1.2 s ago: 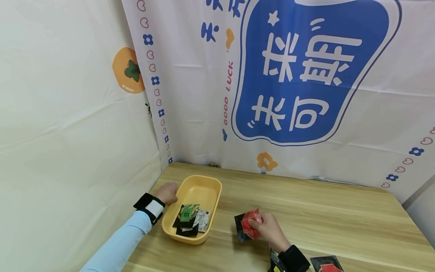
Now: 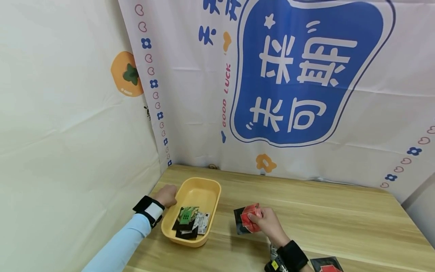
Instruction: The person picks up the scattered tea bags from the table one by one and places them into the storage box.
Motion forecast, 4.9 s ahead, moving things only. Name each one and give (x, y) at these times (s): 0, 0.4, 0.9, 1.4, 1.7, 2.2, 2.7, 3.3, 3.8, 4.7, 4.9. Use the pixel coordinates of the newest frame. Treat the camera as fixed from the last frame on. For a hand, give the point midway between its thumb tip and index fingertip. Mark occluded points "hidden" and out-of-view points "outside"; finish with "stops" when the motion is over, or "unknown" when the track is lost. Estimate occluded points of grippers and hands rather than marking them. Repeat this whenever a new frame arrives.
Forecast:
red and black tea bag: (247, 219) (244, 218) (240, 217) (235, 215) (233, 214) (228, 213) (223, 213) (214, 210) (205, 208) (198, 209) (196, 210)
right hand: (242, 216) (238, 214) (235, 213) (230, 210) (228, 210) (226, 212) (219, 210) (215, 207) (206, 205) (192, 206) (191, 210)

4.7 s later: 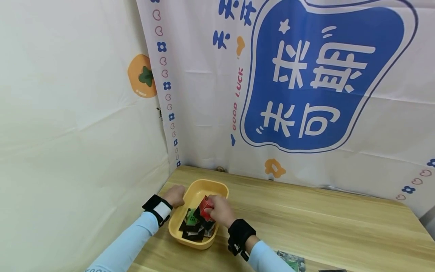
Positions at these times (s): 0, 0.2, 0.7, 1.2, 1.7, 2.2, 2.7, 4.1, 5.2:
red and black tea bag: (205, 211) (204, 212) (204, 226) stops
green and black tea bag: (293, 263) (293, 263) (293, 263) (293, 263) (293, 263) (293, 263) (293, 263) (289, 258) (284, 235)
right hand: (200, 207) (199, 211) (198, 207) (212, 211) (242, 223) (276, 245) (281, 258) (282, 252) (278, 237)

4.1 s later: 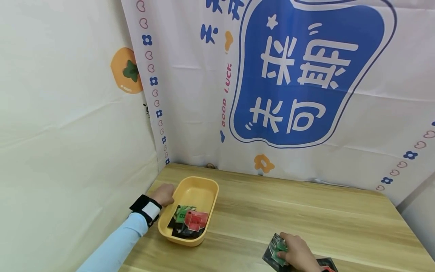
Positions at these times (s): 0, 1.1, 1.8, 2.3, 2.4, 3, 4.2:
green and black tea bag: (277, 252) (272, 231) (267, 229) (263, 226) (262, 226) (256, 224) (244, 220)
right hand: (270, 246) (267, 231) (262, 229) (258, 226) (257, 225) (250, 224) (239, 220)

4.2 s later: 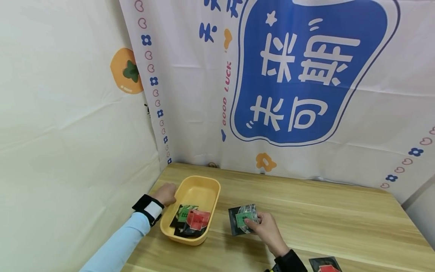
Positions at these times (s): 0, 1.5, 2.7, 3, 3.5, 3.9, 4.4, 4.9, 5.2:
green and black tea bag: (243, 220) (230, 218) (216, 215) (212, 214) (205, 212) (201, 211) (196, 218) (193, 223) (193, 223)
right hand: (240, 219) (227, 218) (213, 214) (209, 213) (202, 211) (197, 212) (194, 210) (201, 209) (213, 212)

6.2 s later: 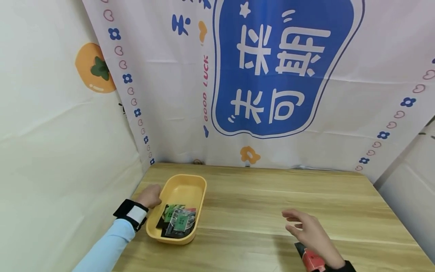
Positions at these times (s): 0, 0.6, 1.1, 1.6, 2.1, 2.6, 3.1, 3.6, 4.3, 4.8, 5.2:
red and black tea bag: (311, 258) (313, 254) (313, 255) (311, 252) (296, 233) (277, 219) (271, 218) (265, 216) (255, 216) (247, 213) (239, 212)
right hand: (276, 220) (301, 242) (306, 247) (305, 240) (291, 230) (277, 221) (270, 218) (263, 217) (254, 216) (243, 213) (236, 212)

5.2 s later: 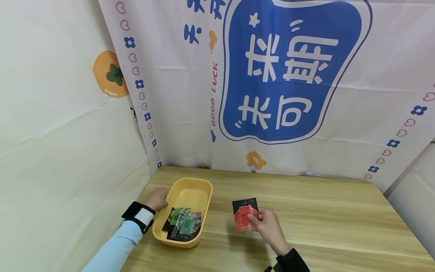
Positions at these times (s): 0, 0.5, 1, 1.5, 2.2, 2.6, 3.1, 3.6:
red and black tea bag: (246, 215) (241, 214) (234, 211) (224, 211) (210, 209) (204, 209) (196, 210) (190, 214)
right hand: (242, 216) (237, 215) (230, 212) (222, 212) (209, 209) (204, 209) (197, 213) (191, 214)

